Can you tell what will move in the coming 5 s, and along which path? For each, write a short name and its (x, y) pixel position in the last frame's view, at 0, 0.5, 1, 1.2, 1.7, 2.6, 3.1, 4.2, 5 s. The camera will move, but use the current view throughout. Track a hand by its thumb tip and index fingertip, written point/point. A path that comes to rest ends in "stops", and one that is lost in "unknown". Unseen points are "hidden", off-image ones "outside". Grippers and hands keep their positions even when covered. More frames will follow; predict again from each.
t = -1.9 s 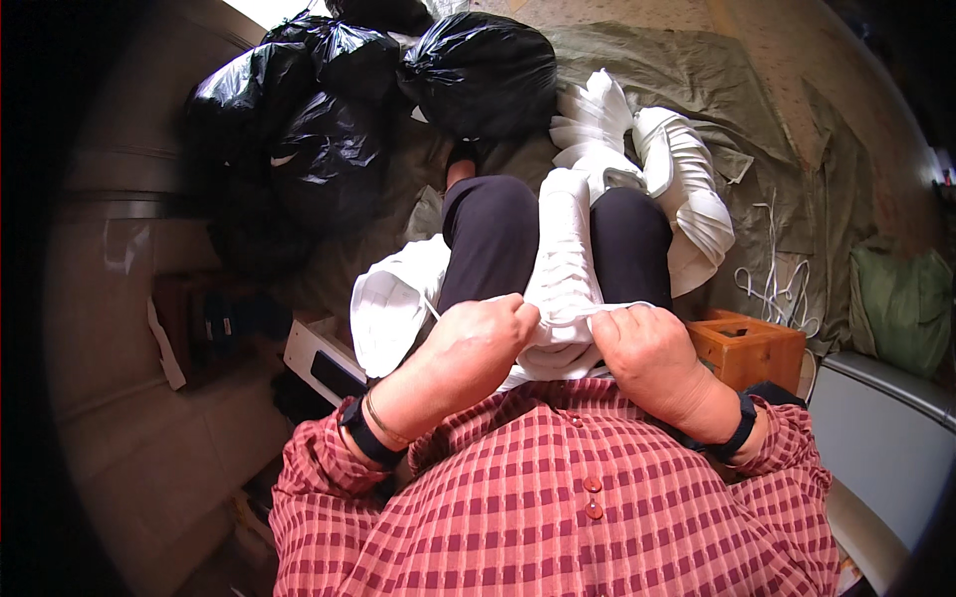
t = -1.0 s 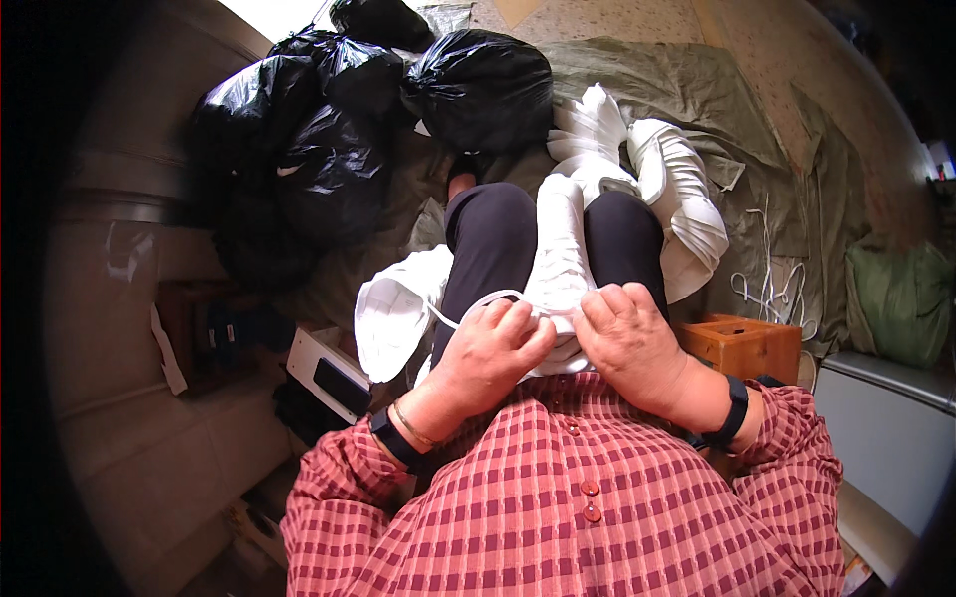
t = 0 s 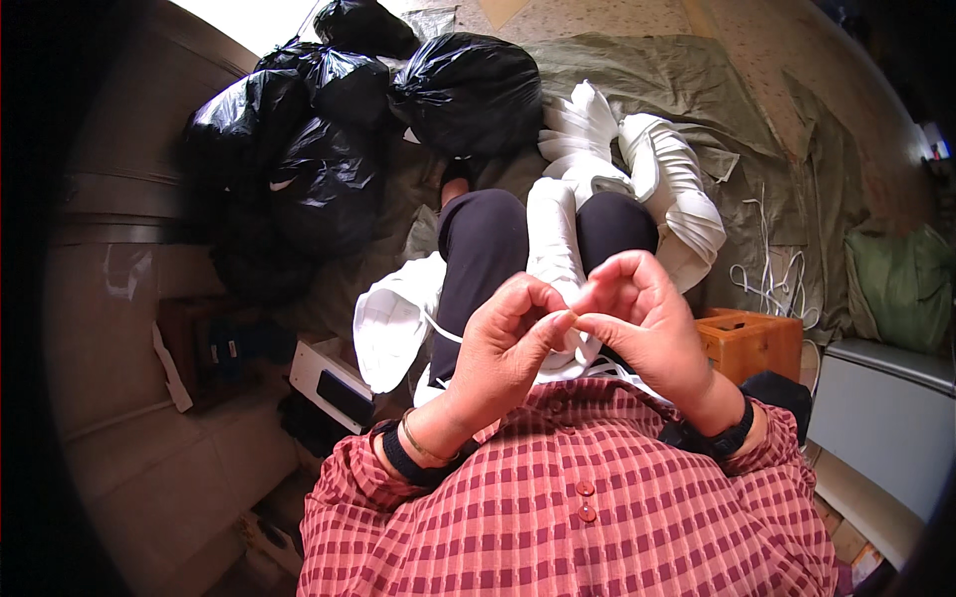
white shoe upper: (554, 257) (549, 280) (560, 273) (555, 277) (550, 302) (555, 272) (558, 269) stops
white shoelace: (575, 331) (539, 392) (550, 351) (554, 368) (598, 259) (591, 333) (607, 332) (580, 324) (576, 302)
left hand: (561, 313)/(557, 314) (537, 578)/(535, 545) (701, 526)/(692, 479) (569, 549)/(551, 529) (570, 145)/(581, 168) (629, 402)/(629, 388) (588, 360)/(578, 349) (549, 317)/(556, 283) (524, 284)/(522, 277)
right hand: (582, 319)/(597, 271) (584, 338)/(594, 274) (590, 338)/(602, 278) (598, 368)/(600, 325) (625, 346)/(623, 323) (596, 330)/(588, 313) (630, 347)/(622, 332) (590, 281)/(591, 263) (590, 294)/(589, 271)

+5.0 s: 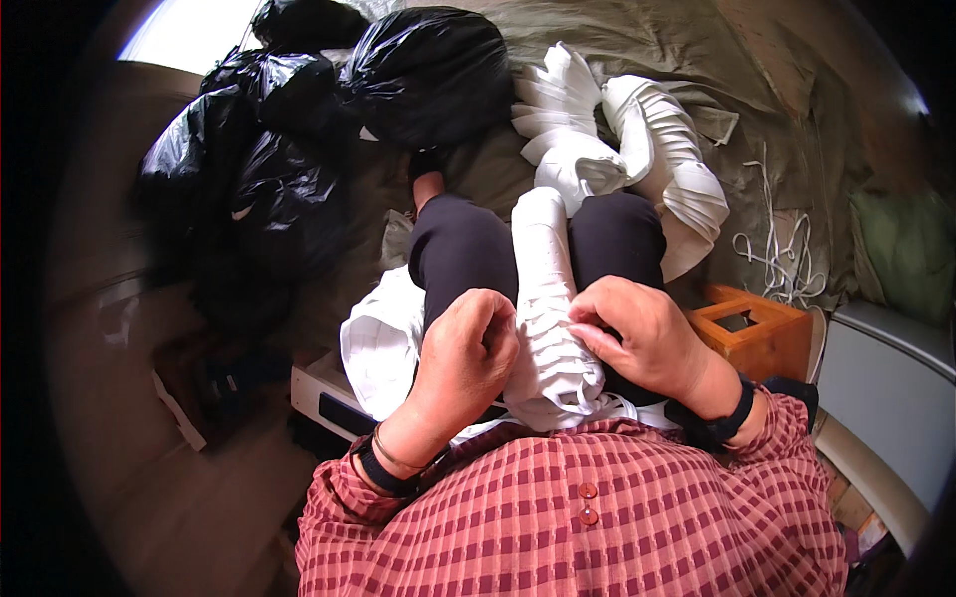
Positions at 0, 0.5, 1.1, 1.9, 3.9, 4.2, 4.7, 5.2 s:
white shoe upper: (382, 343) (396, 342) (378, 317) (454, 332) (570, 350) (568, 331) (565, 318) (551, 289)
left hand: (507, 325)/(503, 319) (380, 384)/(366, 393) (347, 341)/(338, 323) (367, 317)/(377, 295) (535, 402)/(520, 398) (536, 407)/(544, 398) (554, 414)/(566, 376) (558, 388)/(550, 346)
right hand: (581, 335)/(578, 311) (593, 499)/(527, 465) outside (485, 396)/(459, 369) (583, 418)/(585, 396) (574, 442)/(571, 426) (588, 363)/(619, 297) (581, 357)/(605, 292)

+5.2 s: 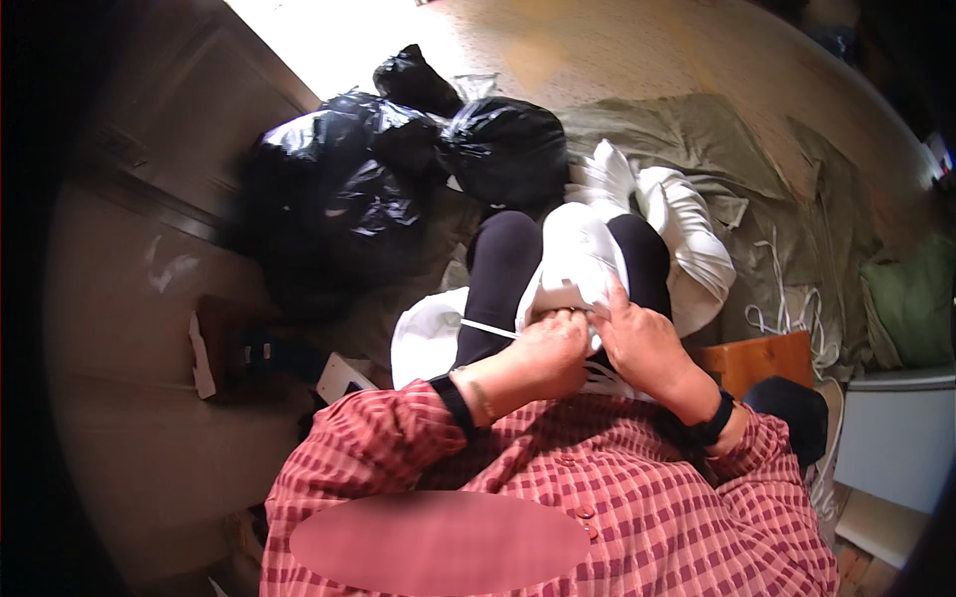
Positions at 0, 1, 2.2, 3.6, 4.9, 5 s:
white shoe upper: (574, 269) (566, 231) (539, 215) (543, 194) stops
white shoelace: hidden hidden hidden (620, 382) (637, 281) (627, 254)
left hand: (573, 367)/(570, 329) (565, 347)/(566, 328) (549, 344)/(544, 308) (598, 382)/(603, 372) (631, 284)/(633, 308) (620, 255)/(631, 275)
right hand: (593, 321)/(613, 272) (584, 340)/(604, 292) (602, 345)/(580, 320) (632, 384)/(628, 381) (662, 272)/(616, 288) (668, 259)/(625, 272)

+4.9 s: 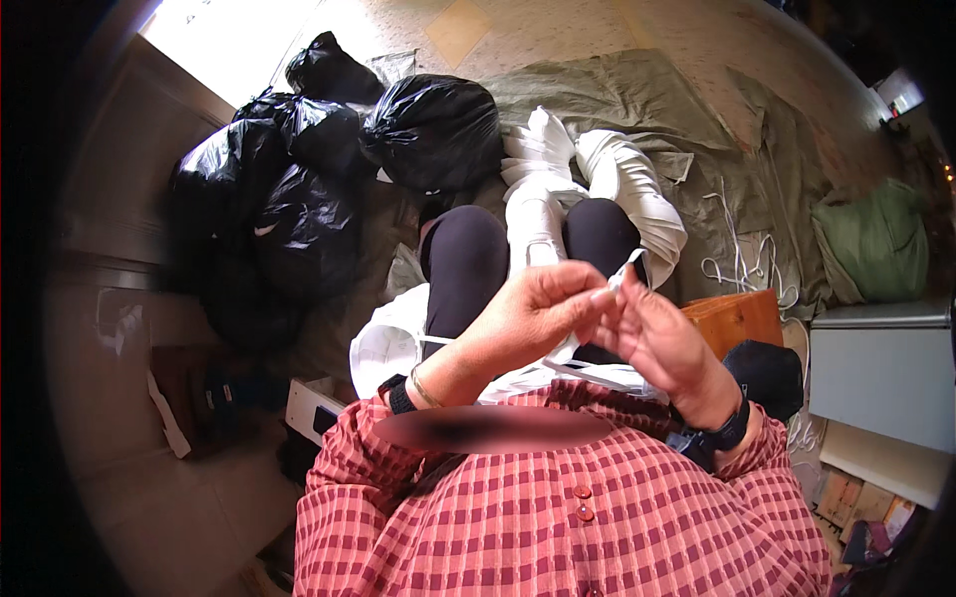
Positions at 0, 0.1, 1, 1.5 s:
white shoelace: (612, 284) (600, 257) (702, 265) (581, 200)
left hand: (609, 292)/(611, 315) (596, 265)/(608, 282) (559, 272)/(590, 304) (399, 187)/(417, 200)
right hand: (636, 269)/(589, 291) (642, 254)/(597, 274) (763, 178)/(753, 173) (706, 154)/(707, 156)

